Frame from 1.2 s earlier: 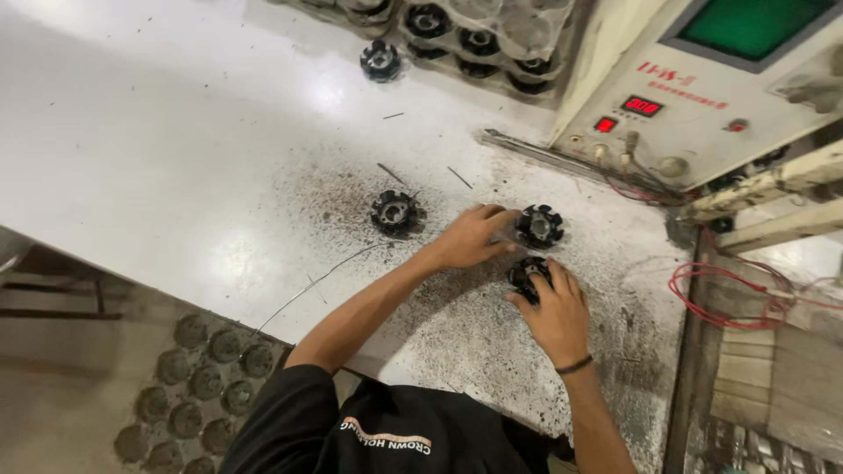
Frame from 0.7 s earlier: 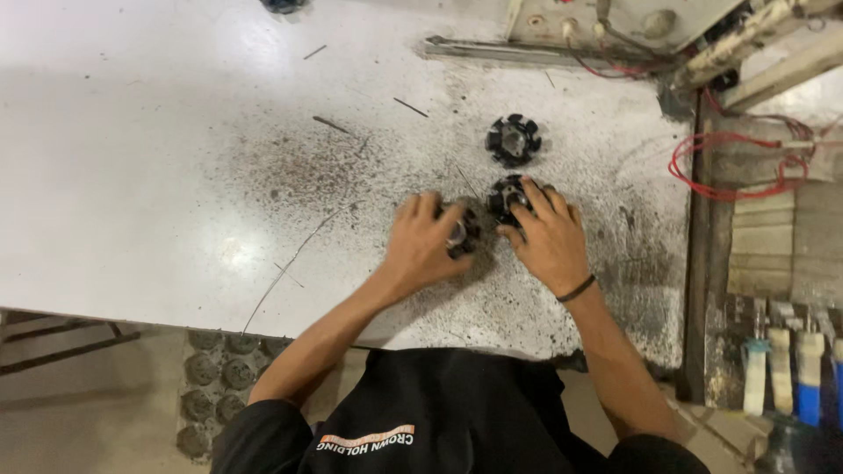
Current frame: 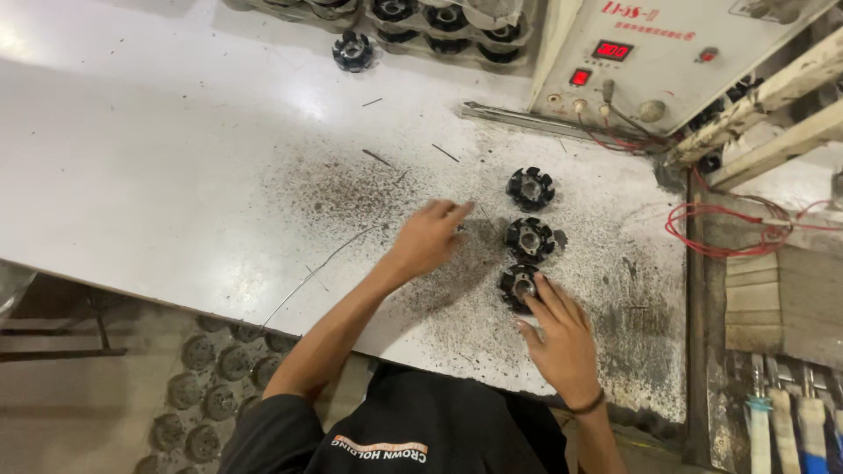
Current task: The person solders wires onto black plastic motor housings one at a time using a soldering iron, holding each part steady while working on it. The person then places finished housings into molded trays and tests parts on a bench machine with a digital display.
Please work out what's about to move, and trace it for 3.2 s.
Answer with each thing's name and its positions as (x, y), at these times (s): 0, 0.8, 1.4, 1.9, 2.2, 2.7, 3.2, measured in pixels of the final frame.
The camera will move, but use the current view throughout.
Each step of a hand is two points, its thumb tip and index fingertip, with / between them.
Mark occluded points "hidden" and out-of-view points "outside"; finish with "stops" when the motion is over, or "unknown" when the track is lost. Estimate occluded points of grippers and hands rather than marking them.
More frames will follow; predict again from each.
long thin solder wire: (317, 269) (454, 246) (572, 410) (572, 412) (582, 410) hidden hidden
blue-handled soldering iron: (836, 411) (836, 411) (836, 411) outside outside outside (601, 347)
left hand: (463, 238)/(467, 204) (452, 242)/(455, 239) (555, 401)/(555, 398) (553, 403)/(556, 400) (559, 399)/(571, 398) (605, 390)/(616, 394) (591, 370)/(600, 373)
right hand: (530, 323)/(535, 299) (737, 430)/(758, 430) (724, 418)/(752, 418) outside outside outside (587, 403)/(624, 348)

